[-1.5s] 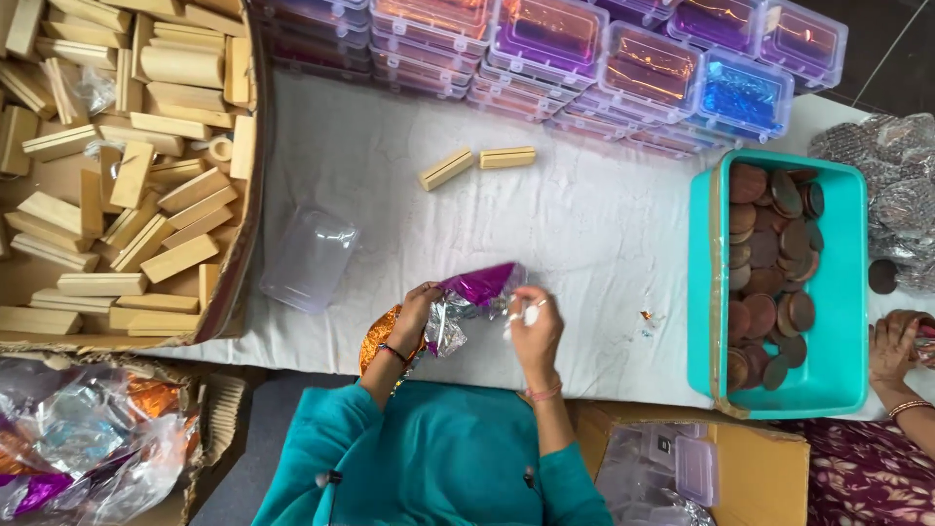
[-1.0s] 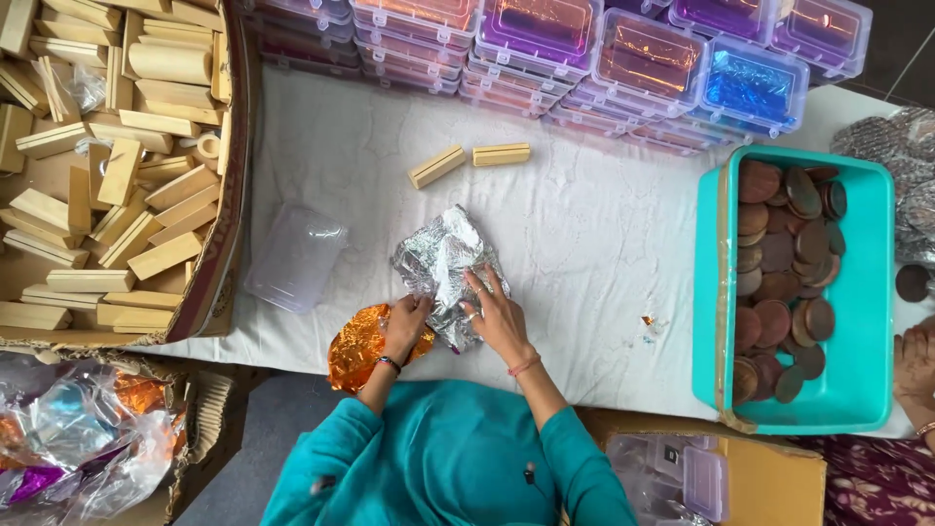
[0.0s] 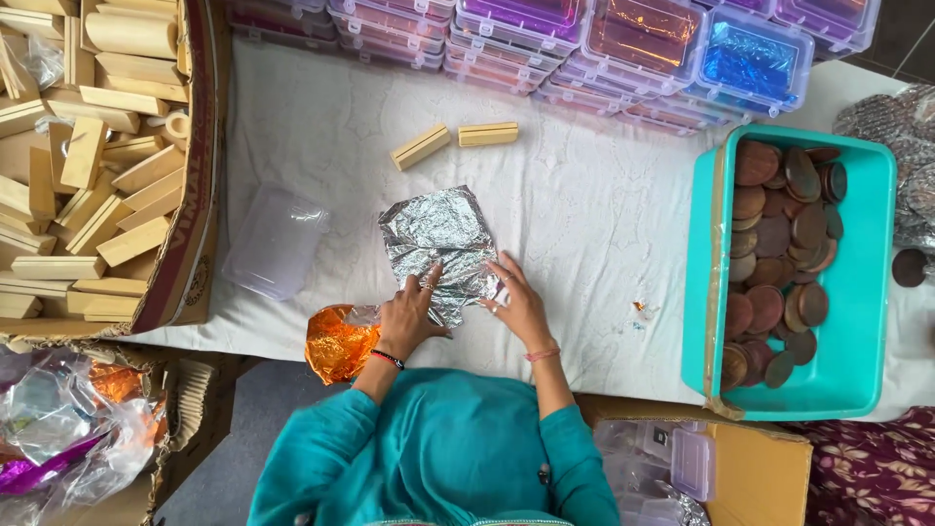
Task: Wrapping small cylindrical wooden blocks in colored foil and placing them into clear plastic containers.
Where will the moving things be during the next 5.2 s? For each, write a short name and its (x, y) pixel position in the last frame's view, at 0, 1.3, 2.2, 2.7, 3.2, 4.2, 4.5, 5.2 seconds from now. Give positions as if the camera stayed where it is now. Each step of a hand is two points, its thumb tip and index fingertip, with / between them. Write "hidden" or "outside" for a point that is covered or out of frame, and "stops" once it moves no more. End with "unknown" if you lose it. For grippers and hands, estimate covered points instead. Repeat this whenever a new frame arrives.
orange and silver foil sheet: (342, 342) (338, 314) (332, 316) (327, 261) (329, 266) (335, 277) (340, 274) (331, 279)
grooved wooden block: (488, 134) (484, 136) (435, 221) (435, 222) (436, 224) (438, 228) (441, 231) (442, 244)
left hand: (450, 337)/(436, 263) (443, 294)/(432, 240) (431, 274)/(412, 240) (423, 233)/(423, 212) (424, 239)/(424, 215) (408, 225)/(401, 216) (421, 228)/(409, 206) (424, 249)/(425, 229)
right hand: (480, 303)/(488, 260) (494, 152)/(494, 127) (454, 228)/(448, 208) (448, 236)/(448, 207) (455, 236)/(449, 209) (448, 244)/(452, 224) (448, 240)/(460, 211) (459, 247)/(462, 229)

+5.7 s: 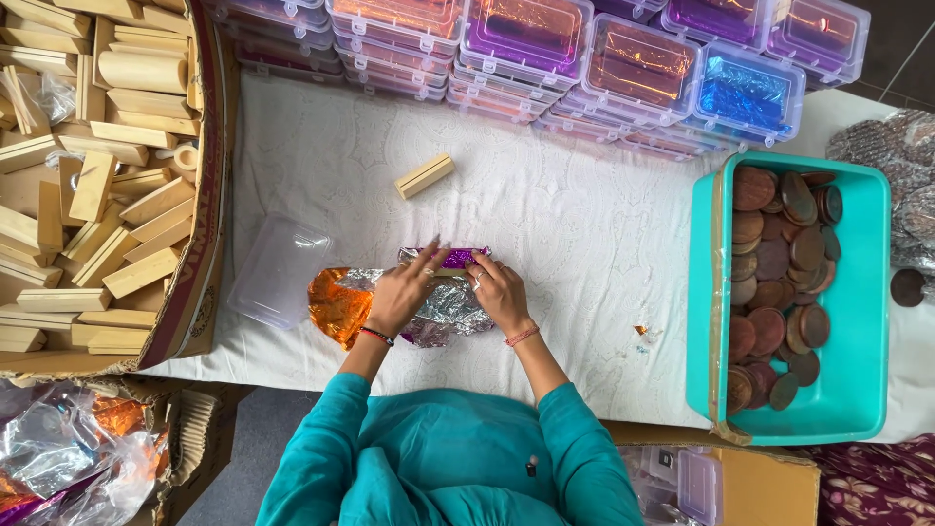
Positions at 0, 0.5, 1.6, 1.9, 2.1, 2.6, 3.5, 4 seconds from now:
purple and silver foil sheet: (447, 297) (450, 294) (440, 296) (444, 292) (447, 287) (451, 278) (450, 284) (449, 286)
orange and silver foil sheet: (342, 304) (345, 309) (295, 345) (329, 343) (332, 328) (324, 307) (323, 306) (338, 332)
left hand: (438, 280)/(442, 249) (429, 275)/(447, 251) (387, 296)/(391, 285) (428, 342)/(430, 323) (432, 324)/(438, 316) (430, 298)/(431, 288) (430, 309)/(438, 280) (421, 311)/(432, 286)
right hand: (467, 275)/(468, 265) (471, 277)/(484, 256) (457, 278)/(455, 257) (459, 278)/(457, 258) (462, 278)/(461, 261) (471, 338)/(461, 272) (473, 299)/(463, 281) (490, 302)/(479, 284)

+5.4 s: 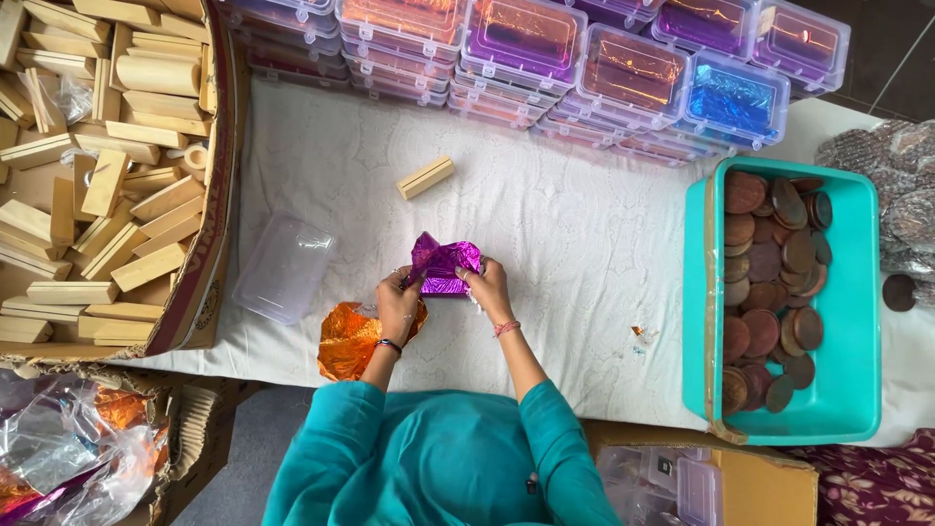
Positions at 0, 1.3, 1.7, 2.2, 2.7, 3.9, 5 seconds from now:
purple and silver foil sheet: (444, 267) (447, 277) (435, 265) (443, 267) (461, 279) (468, 285) (446, 295)
left hand: (419, 276)/(419, 270) (425, 281)/(428, 286) (407, 273)/(412, 285) (418, 274)/(420, 286) (434, 279)/(438, 293) (417, 295)/(415, 284) (428, 299)/(429, 300)
right hand: (457, 268)/(459, 271) (478, 279)/(481, 274) (487, 283)/(491, 278) (498, 275)/(502, 263) (479, 281)/(476, 282) (492, 284)/(489, 287) (471, 292)/(469, 282)

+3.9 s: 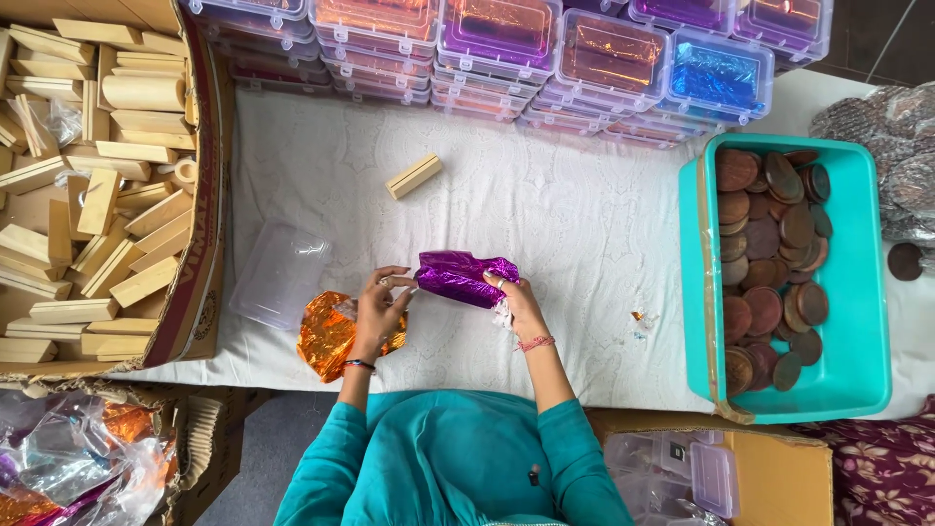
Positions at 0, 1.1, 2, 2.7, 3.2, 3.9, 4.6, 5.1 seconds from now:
purple and silver foil sheet: (465, 278) (442, 288) (433, 294) (440, 322) (442, 339) (446, 319) (444, 298) (434, 291)
orange and silver foil sheet: (339, 333) (371, 346) (367, 349) (335, 353) (383, 387) (355, 357) (309, 361) (349, 374)
left hand: (412, 290)/(410, 279) (424, 293)/(426, 295) (405, 285)/(413, 287) (406, 291)/(417, 301) (437, 327)/(462, 344) (442, 334)/(449, 319) (434, 329)/(419, 292) (439, 320)/(415, 294)
right hand: (488, 275)/(486, 279) (466, 284)/(464, 274) (462, 285)/(456, 283) (468, 295)/(460, 296) (467, 304)/(454, 306) (498, 265)/(474, 271) (498, 270)/(499, 265) (478, 280)/(469, 283)

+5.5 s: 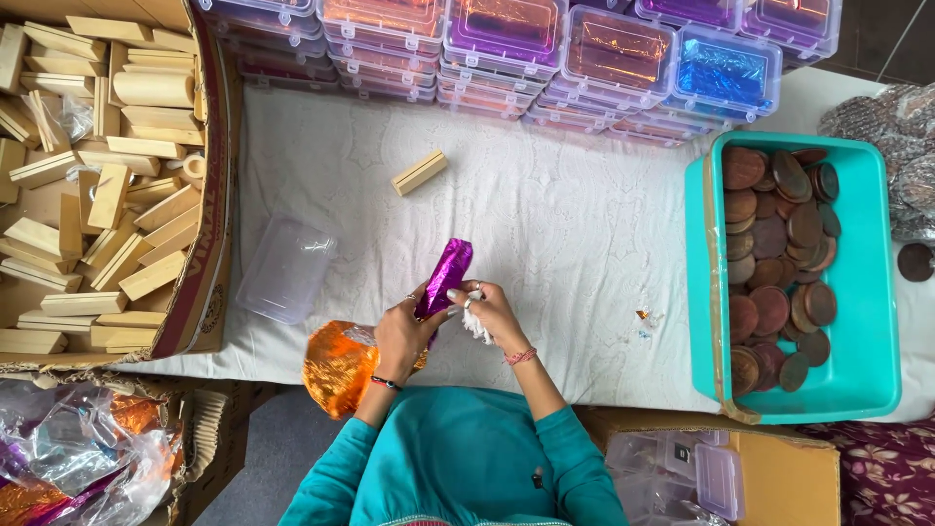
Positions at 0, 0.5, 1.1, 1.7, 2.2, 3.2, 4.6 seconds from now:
purple and silver foil sheet: (444, 281) (411, 283) (394, 283) (440, 261) (491, 241) (431, 291) (443, 265)
orange and silver foil sheet: (348, 367) (392, 356) (379, 357) (332, 371) (242, 374) (321, 301) (309, 293)
clear plastic hinged container: (286, 269) (286, 269) (286, 269) (286, 269) (324, 270) (438, 280) (438, 276)
left hand: (451, 311)/(423, 283) (421, 281)/(429, 294) (418, 284)/(421, 287) (403, 285)/(387, 285) (334, 300)/(298, 265) (432, 272)/(420, 264) (430, 271)/(420, 260)
right hand: (453, 293)/(452, 293) (452, 298)/(447, 288) (436, 311)/(427, 286) (456, 290)/(468, 266) (501, 276)/(518, 258) (454, 303)/(454, 292) (451, 279)/(455, 260)

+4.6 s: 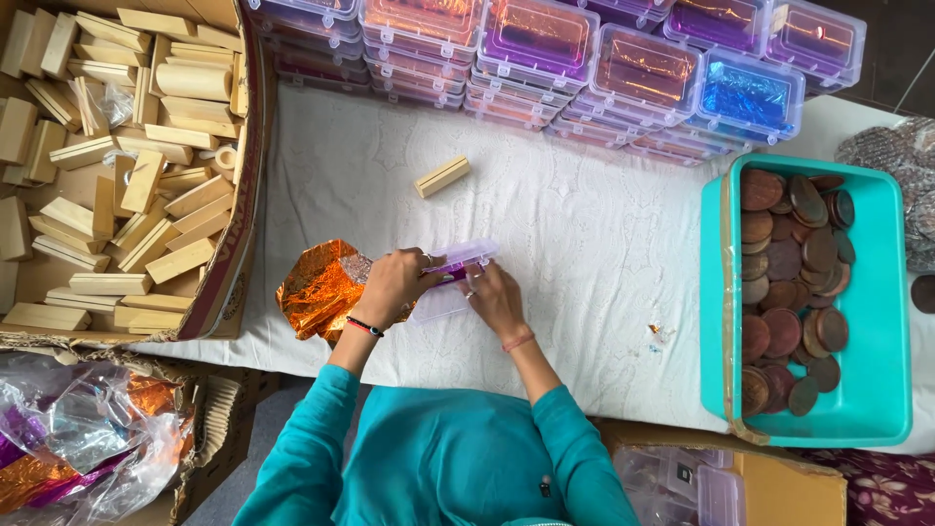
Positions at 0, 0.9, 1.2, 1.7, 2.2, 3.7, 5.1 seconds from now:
purple and silver foil sheet: (454, 270) (369, 254) stops
orange and silver foil sheet: (324, 291) (261, 289) (311, 324) (455, 330) (514, 302) (491, 275) (490, 276)
clear plastic hinged container: (450, 281) (412, 261) (375, 241) (357, 235) stops
left hand: (444, 275)/(434, 264) (372, 224)/(342, 198) (376, 240)/(337, 211) (395, 220)/(449, 210) (477, 278)/(480, 271) (499, 292)/(473, 247) (497, 280)/(486, 241)
right hand: (462, 284)/(467, 266) (467, 288)/(469, 276) (432, 268)/(434, 259) (472, 294)/(453, 284) (534, 275)/(536, 277) (499, 284)/(492, 261) (453, 179)/(436, 146)

